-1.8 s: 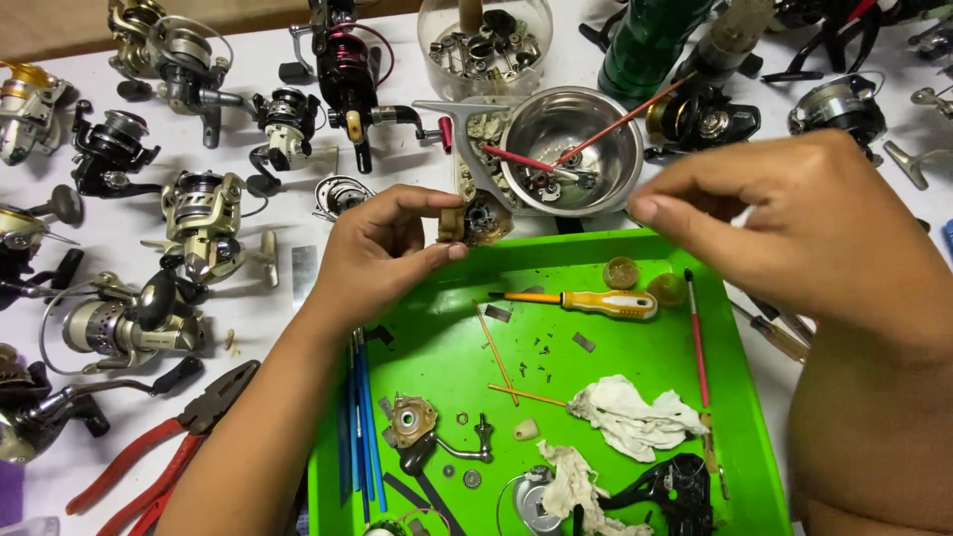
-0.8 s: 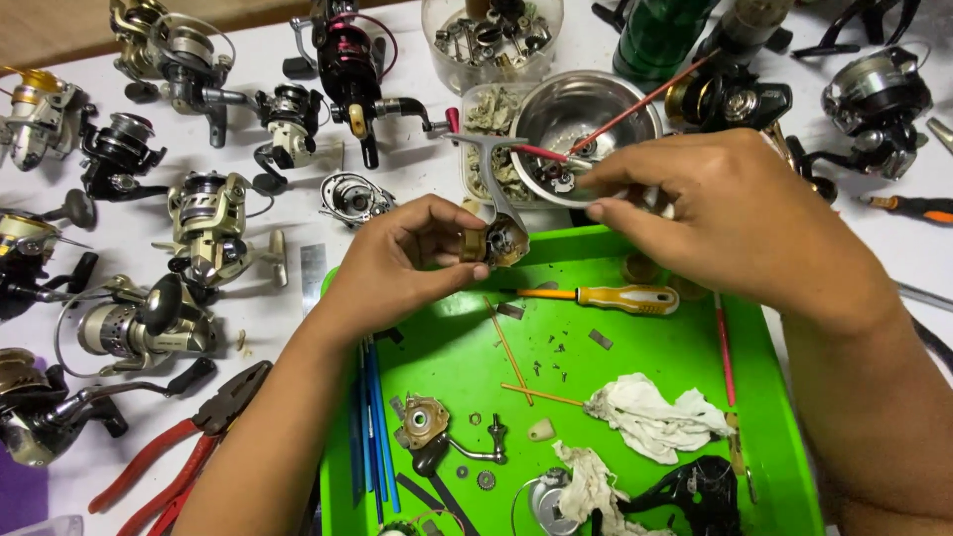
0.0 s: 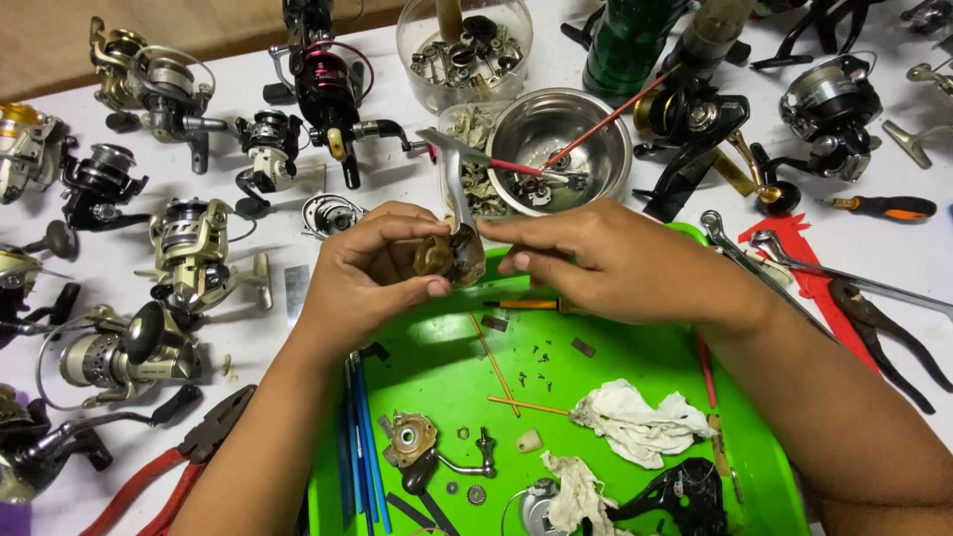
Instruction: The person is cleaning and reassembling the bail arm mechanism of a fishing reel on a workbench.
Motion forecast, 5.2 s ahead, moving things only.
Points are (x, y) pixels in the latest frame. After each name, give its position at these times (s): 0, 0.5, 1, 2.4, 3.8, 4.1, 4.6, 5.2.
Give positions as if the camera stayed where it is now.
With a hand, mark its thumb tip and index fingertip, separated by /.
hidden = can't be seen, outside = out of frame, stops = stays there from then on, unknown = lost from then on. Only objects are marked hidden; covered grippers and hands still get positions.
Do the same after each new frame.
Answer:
silver fishing reel body housing: (460, 235) (460, 236) (465, 257) (428, 311) (442, 328) stops
small metal pinion gear shaft: hidden hidden hidden hidden (548, 98) (546, 96) (514, 115) (516, 128)
short pink-red handled cleaning brush: (524, 170) (524, 170) (524, 170) (524, 170) (524, 170) (524, 170) (524, 170) (517, 192)
left hand: (445, 289)/(441, 234) (452, 295)/(448, 247) (476, 308)/(468, 261) (414, 348)/(411, 315) (534, 115)/(535, 106) (535, 116)/(535, 109) (507, 115)/(509, 113) (498, 116)/(500, 124)
right hand: (519, 265)/(472, 228) (583, 161)/(571, 144) (533, 146)/(537, 163) (523, 156)/(532, 145) (574, 84)/(564, 84) (573, 85)/(566, 80) (558, 162)/(538, 131) (536, 203)/(529, 193)

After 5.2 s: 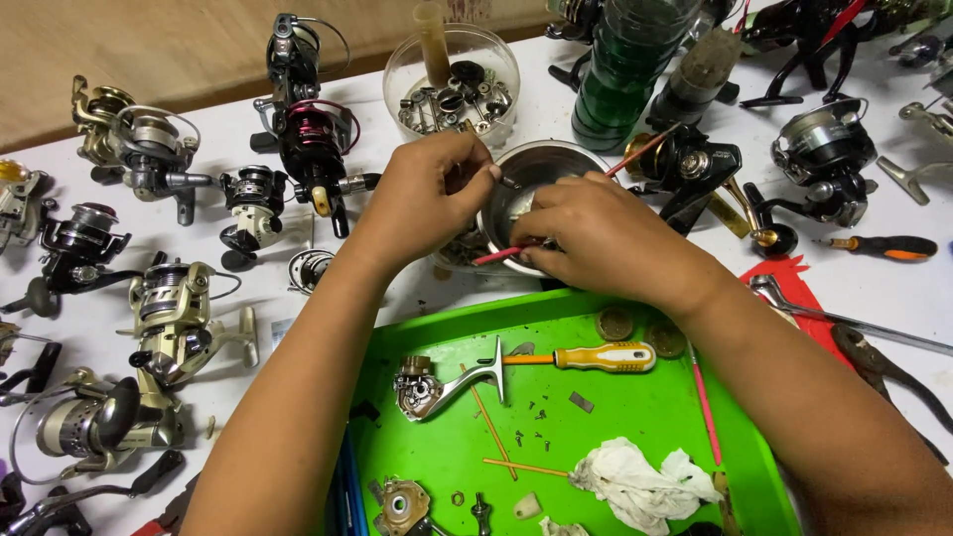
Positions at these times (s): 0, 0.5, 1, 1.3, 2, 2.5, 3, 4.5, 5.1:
short pink-red handled cleaning brush: (506, 253) (564, 172) (603, 131) (587, 141) (569, 177) (559, 186) (579, 157) (555, 178) (577, 161)
left hand: (486, 169)/(489, 177) (486, 166)/(486, 175) (500, 174)/(496, 186) (504, 175)/(502, 187) (499, 175)/(485, 201) (500, 174)/(482, 204) (503, 174)/(487, 204) (483, 175)/(494, 179) (490, 172)/(493, 192)
right hand: (528, 253)/(520, 242) (557, 185)/(550, 181) (587, 142)/(584, 145) (572, 149)/(569, 148) (549, 184)/(540, 181) (536, 196)/(535, 192) (565, 165)/(562, 162) (549, 194)/(545, 181) (562, 169)/(561, 168)

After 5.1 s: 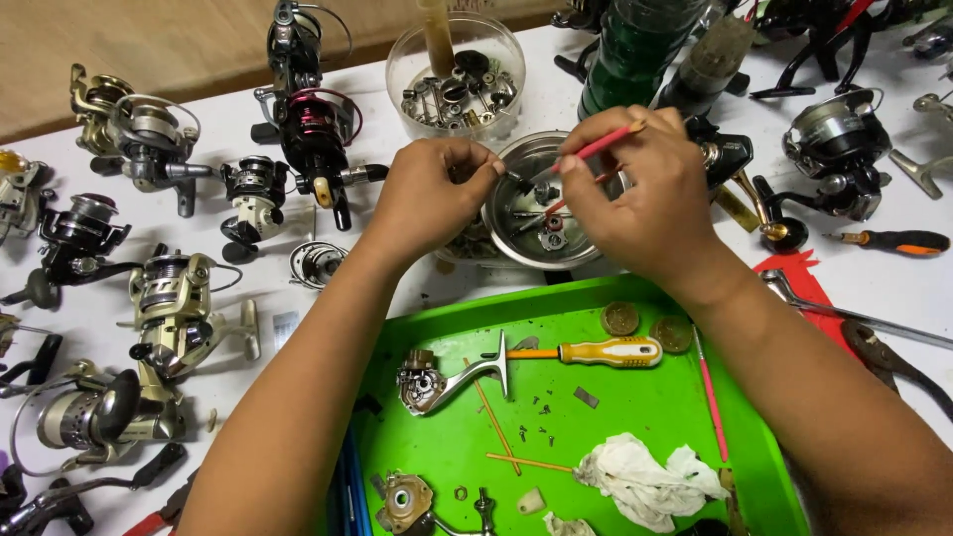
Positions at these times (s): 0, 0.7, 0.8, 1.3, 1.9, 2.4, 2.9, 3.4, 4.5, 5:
short pink-red handled cleaning brush: (585, 152) (590, 143) (604, 134) (587, 147) (589, 148) (594, 150) (593, 139) (582, 148) (577, 161) (570, 184)
left hand: (496, 164)/(499, 184) (496, 167)/(503, 180) (496, 167)/(503, 178) (495, 169)/(506, 175) (495, 168)/(506, 177) (496, 169)/(507, 172) (490, 171)/(508, 168) (492, 171)/(504, 156) (497, 175)/(510, 163) (511, 170)/(507, 183)
right hand: (570, 161)/(569, 159) (576, 154)/(574, 158) (591, 141)/(588, 147) (572, 157)/(571, 155) (572, 158)/(571, 157) (575, 159)/(570, 160) (581, 147)/(581, 147) (568, 157)/(569, 154) (556, 163)/(556, 163) (548, 184)/(554, 189)

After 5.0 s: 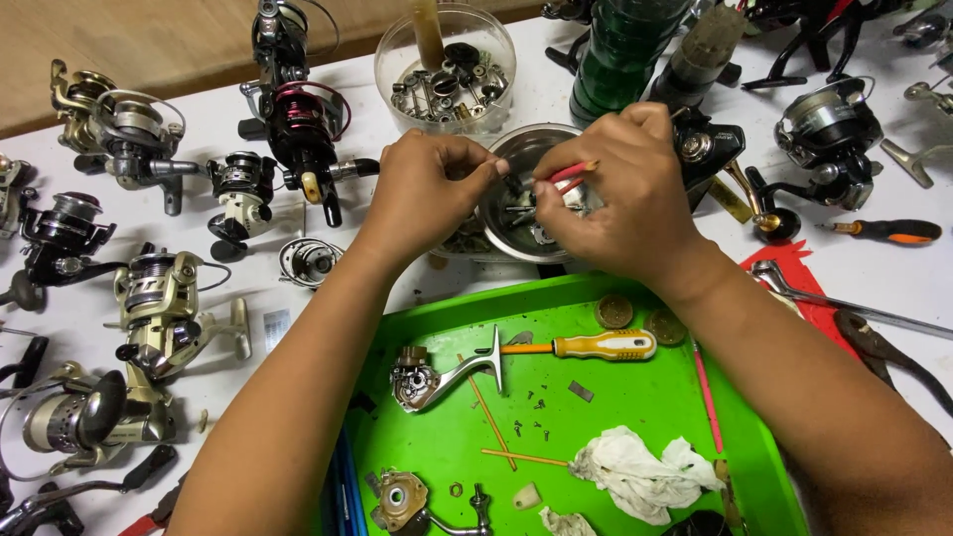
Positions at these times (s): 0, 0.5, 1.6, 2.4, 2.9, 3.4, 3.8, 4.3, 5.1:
short pink-red handled cleaning brush: (561, 176) (563, 171) (556, 155) (594, 139) (616, 119) (603, 127) (596, 130) (593, 131) (585, 145)
left hand: (503, 163)/(499, 177) (506, 160)/(492, 187) (487, 169)/(503, 162) (493, 155)/(504, 154) (489, 161)/(503, 154) (488, 161)/(501, 154) (485, 165)/(500, 153) stops
right hand: (540, 177)/(546, 182) (539, 173)/(544, 174) (542, 167)/(544, 159) (572, 143)/(568, 150) (600, 118)/(598, 124) (584, 133)/(582, 131) (577, 141)/(575, 142) (579, 137)/(578, 140) (570, 148)/(569, 143)

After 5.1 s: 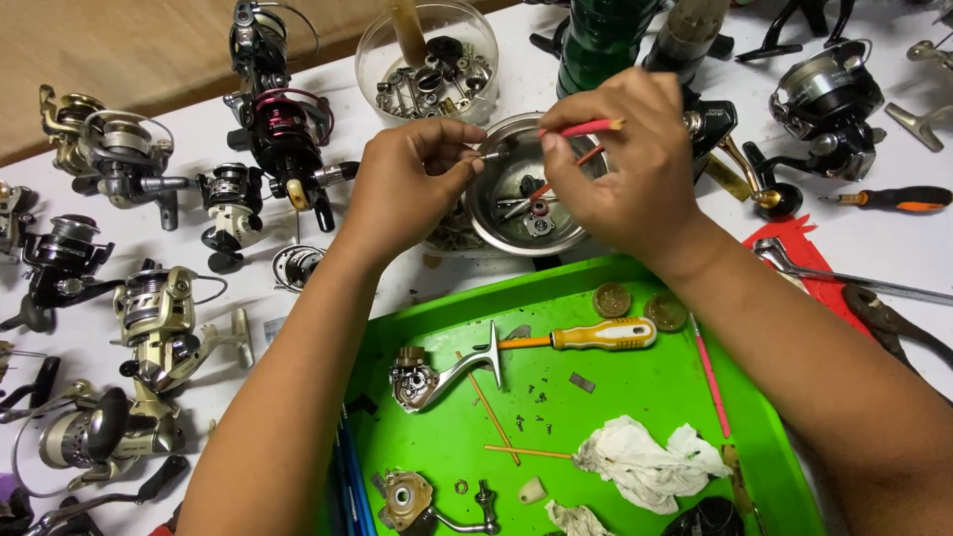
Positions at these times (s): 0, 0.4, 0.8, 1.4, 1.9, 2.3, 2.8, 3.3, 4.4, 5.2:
short pink-red handled cleaning brush: (567, 131) (573, 131) (561, 137) (548, 140) (578, 121) (574, 123) (572, 117) (567, 129) (572, 128) (546, 143)
right hand: (551, 136)/(551, 131) (550, 137)/(551, 134) (538, 143)/(541, 144) (531, 156)/(532, 151) (559, 127)/(562, 130) (555, 130)/(555, 130) (556, 126)/(555, 125) (544, 139)/(544, 135) (554, 141)/(546, 137) (537, 157)/(534, 148)

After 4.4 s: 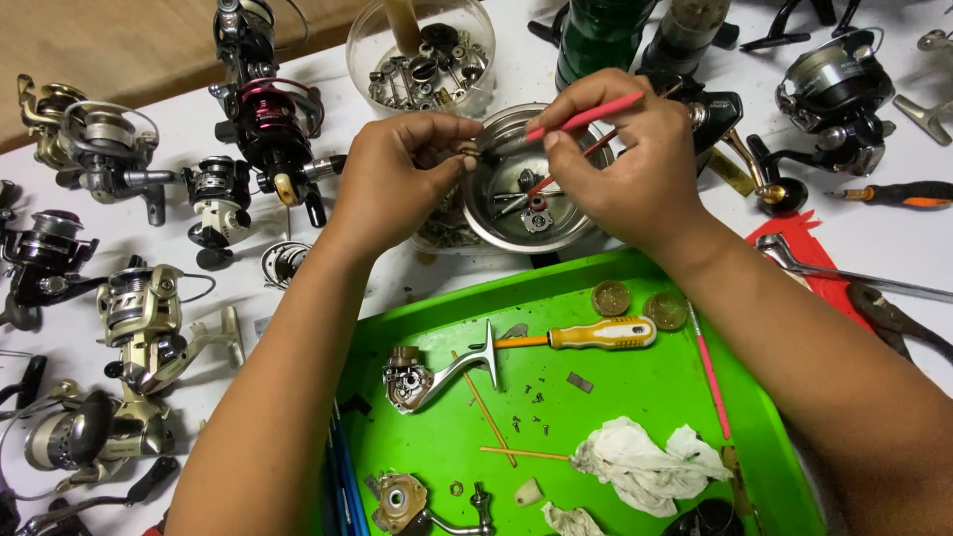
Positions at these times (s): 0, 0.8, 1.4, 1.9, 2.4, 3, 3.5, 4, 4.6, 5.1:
small metal pinion gear shaft: (469, 149) (489, 158) stops
short pink-red handled cleaning brush: (570, 122) (544, 137) (582, 118) (574, 111) (565, 123) (561, 131) (568, 115) (560, 133) (565, 122) (575, 118)
right hand: (552, 136)/(544, 132) (534, 152)/(531, 143) (560, 120)/(559, 126) (556, 116)/(558, 117) (540, 132)/(548, 124) (538, 138)/(544, 134) (550, 120)/(553, 117) (537, 137)/(544, 136) (543, 123)/(552, 124) (551, 125)/(556, 119)

